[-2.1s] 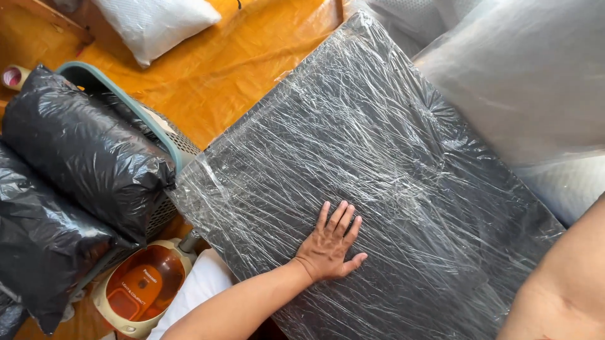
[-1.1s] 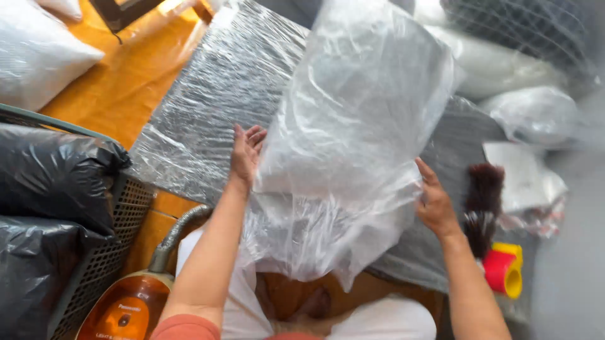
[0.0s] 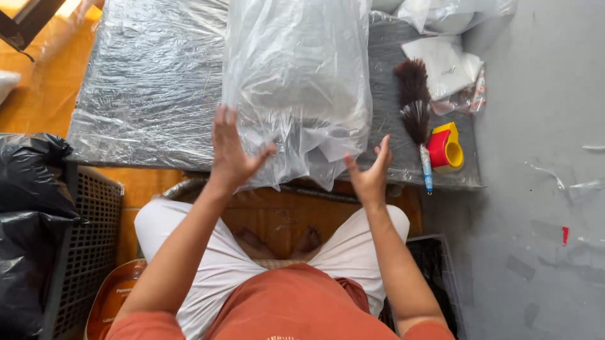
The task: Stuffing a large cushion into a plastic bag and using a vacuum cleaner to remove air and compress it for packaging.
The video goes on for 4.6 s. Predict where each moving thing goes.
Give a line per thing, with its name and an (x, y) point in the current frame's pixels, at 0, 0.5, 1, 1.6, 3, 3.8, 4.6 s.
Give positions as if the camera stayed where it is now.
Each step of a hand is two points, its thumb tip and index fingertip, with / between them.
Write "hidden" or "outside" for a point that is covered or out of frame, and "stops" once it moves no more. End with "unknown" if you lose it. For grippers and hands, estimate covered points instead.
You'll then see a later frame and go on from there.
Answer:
white cushion in a clear plastic bag: (298, 71) (304, 86) (300, 106) (303, 109) (292, 118) (278, 118) (283, 110)
dark feather duster with a blue handle: (416, 113) (416, 113) (416, 113) (425, 120) (291, 191) (413, 61) (302, 68)
left hand: (277, 144)/(235, 105) (246, 151)/(246, 149) (232, 205)/(237, 194) (285, 196)/(253, 175) (226, 210)/(231, 210) (188, 207)/(145, 200) (305, 185)/(256, 151)
right hand: (343, 155)/(387, 136) (386, 174)/(379, 160) (349, 229)/(338, 231) (418, 190)/(440, 185) (354, 199)/(360, 188) (403, 126)/(412, 110) (355, 94)/(358, 80)

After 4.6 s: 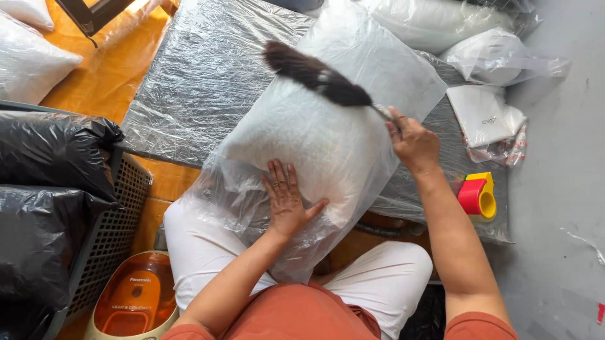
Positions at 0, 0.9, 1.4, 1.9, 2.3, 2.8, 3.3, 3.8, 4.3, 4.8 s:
white cushion in a clear plastic bag: (321, 127) (321, 128) (322, 125) (321, 125) (336, 123) (335, 126) (335, 126) (341, 130) (332, 122) (328, 127)
dark feather duster with a blue handle: (336, 87) (390, 68) (420, 109) (403, 118) (295, 151) (394, 34) (338, 212) (394, 148) (434, 93) (405, 41)
left hand: (331, 203)/(290, 163) (331, 227)/(304, 190) (329, 226)/(306, 191) (332, 225)/(309, 190) (333, 235)/(320, 193) (315, 227)/(312, 203) (234, 156)/(224, 154) (261, 160)/(249, 167) (260, 170)/(251, 178) (257, 182)/(252, 181)
right hand: (394, 122)/(398, 108) (415, 135)/(419, 128) (426, 169)/(421, 172) (398, 191)/(403, 172) (353, 190)/(351, 168) (425, 86)/(434, 82) (392, 254)/(392, 255) (412, 208)/(417, 212) (416, 154)/(426, 147) (424, 88)/(435, 77)

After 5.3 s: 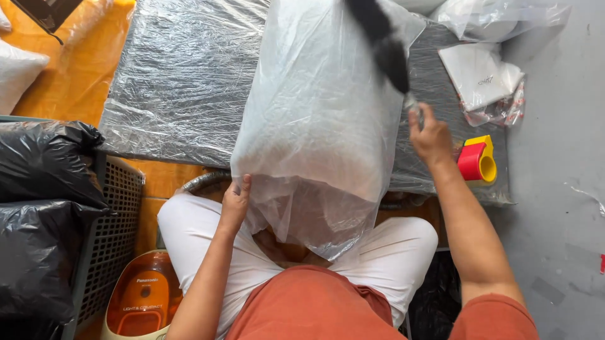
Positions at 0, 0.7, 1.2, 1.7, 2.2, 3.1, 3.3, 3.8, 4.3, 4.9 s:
white cushion in a clear plastic bag: (320, 113) (331, 110) (335, 112) (343, 95) (306, 97) (298, 111) (297, 117) (297, 117) (293, 116) (300, 108)
dark feather duster with a blue handle: (388, 52) (337, 209) (458, 136) (458, 136) (458, 136) (454, 126) (453, 125) (459, 113) (331, 102) (232, 65)
left hand: (249, 175)/(250, 180) (240, 172)/(247, 172) (277, 188)/(221, 166) (324, 165)/(293, 162) (273, 184)/(267, 160) (243, 179)/(215, 166) (287, 203)/(267, 170) (300, 216)/(234, 187) (291, 202)/(238, 187) (283, 194)/(267, 185)
right hand: (413, 117)/(417, 112) (399, 226)/(402, 219) (417, 182)/(436, 178) (364, 187)/(371, 181) (259, 193)/(257, 148) (443, 186)/(464, 182) (445, 186)/(461, 187) (456, 176)/(463, 174) (374, 185)/(373, 167) (315, 74)/(310, 55)

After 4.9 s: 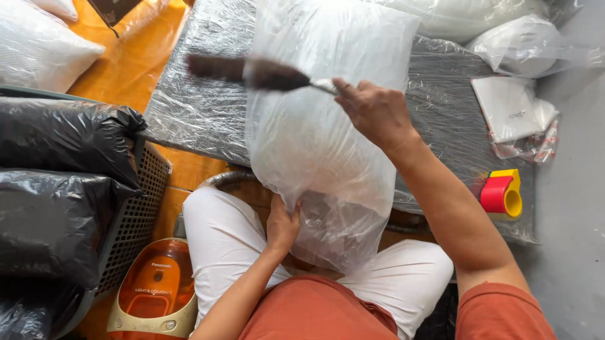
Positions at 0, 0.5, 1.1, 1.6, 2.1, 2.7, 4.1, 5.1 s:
white cushion in a clear plastic bag: (326, 123) (329, 119) (342, 132) (342, 132) (333, 127) (334, 115) (337, 112) (342, 112)
dark feather duster with a blue handle: (269, 76) (399, 30) (390, 164) (340, 208) (396, 117) (284, 137) (346, 189) (423, 82)
left hand: (299, 203)/(284, 192) (297, 201)/(273, 185) (278, 178)/(253, 155) (290, 127)/(275, 112) (325, 157)/(292, 123) (328, 191)/(301, 162) (267, 141)/(249, 125) (279, 163)/(247, 148)
right hand: (347, 92)/(344, 74) (425, 72)/(429, 67) (419, 232)/(422, 231) (395, 248)/(401, 243) (415, 181)/(421, 166) (360, 120)/(346, 108) (407, 223)/(413, 219) (433, 151)/(436, 155)

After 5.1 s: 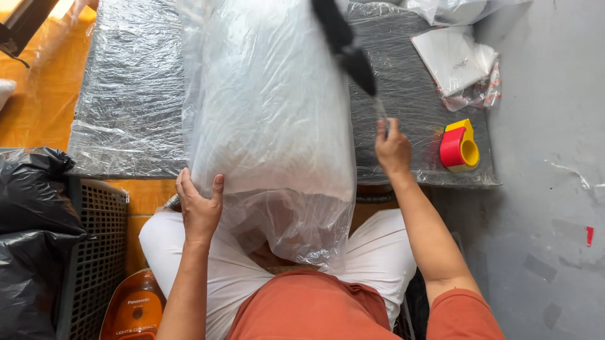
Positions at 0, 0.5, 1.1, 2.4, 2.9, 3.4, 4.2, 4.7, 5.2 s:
white cushion in a clear plastic bag: (274, 109) (276, 109) (301, 102) (311, 106) (307, 107) (305, 109) (302, 103) (297, 106) (295, 108)
dark feather duster with a blue handle: (352, 57) (415, 95) stops
left hand: (223, 177)/(187, 169) (211, 165)/(205, 175) (245, 143)/(240, 144) (326, 179)/(319, 170) (341, 155)/(342, 143) (343, 180)/(339, 177) (232, 143)/(226, 133) (254, 226)/(247, 232) (248, 178)/(240, 182)
right hand: (381, 124)/(385, 127) (356, 165)/(362, 153) (365, 152)/(372, 146) (409, 169)/(407, 164) (353, 186)/(352, 183) (378, 163)/(375, 163) (379, 170)/(379, 169) (393, 203)/(413, 196) (378, 187)/(377, 178)

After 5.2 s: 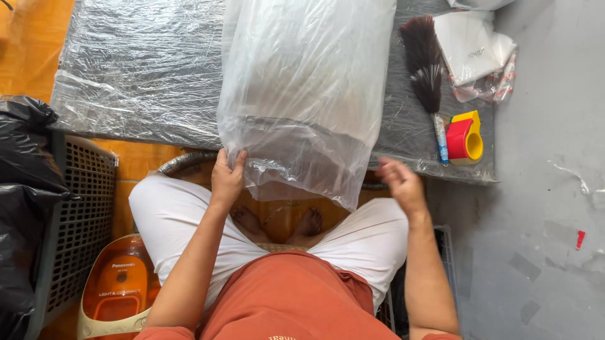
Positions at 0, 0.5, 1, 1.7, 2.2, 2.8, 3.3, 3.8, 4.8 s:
white cushion in a clear plastic bag: (304, 80) (303, 79) (309, 75) (309, 55) (305, 54) (309, 67) (318, 87) (322, 47) (300, 52)
dark feather duster with a blue handle: (426, 78) (421, 83) (298, 142) (263, 59) outside (435, 37) (323, 165) (325, 146) outside
left hand: (248, 150)/(240, 153) (243, 148)/(243, 151) (243, 155)/(241, 151) (245, 155)/(246, 154) (244, 159)/(249, 158) (241, 160)/(236, 166) (221, 127)/(195, 109) (239, 63)/(219, 66) (271, 135)/(250, 121)
right hand: (380, 174)/(380, 164) (432, 144)/(443, 140) (372, 172)/(367, 157) (342, 104)/(340, 82) outside (416, 110)/(421, 103) (366, 204)/(364, 191) (388, 171)/(384, 158) outside

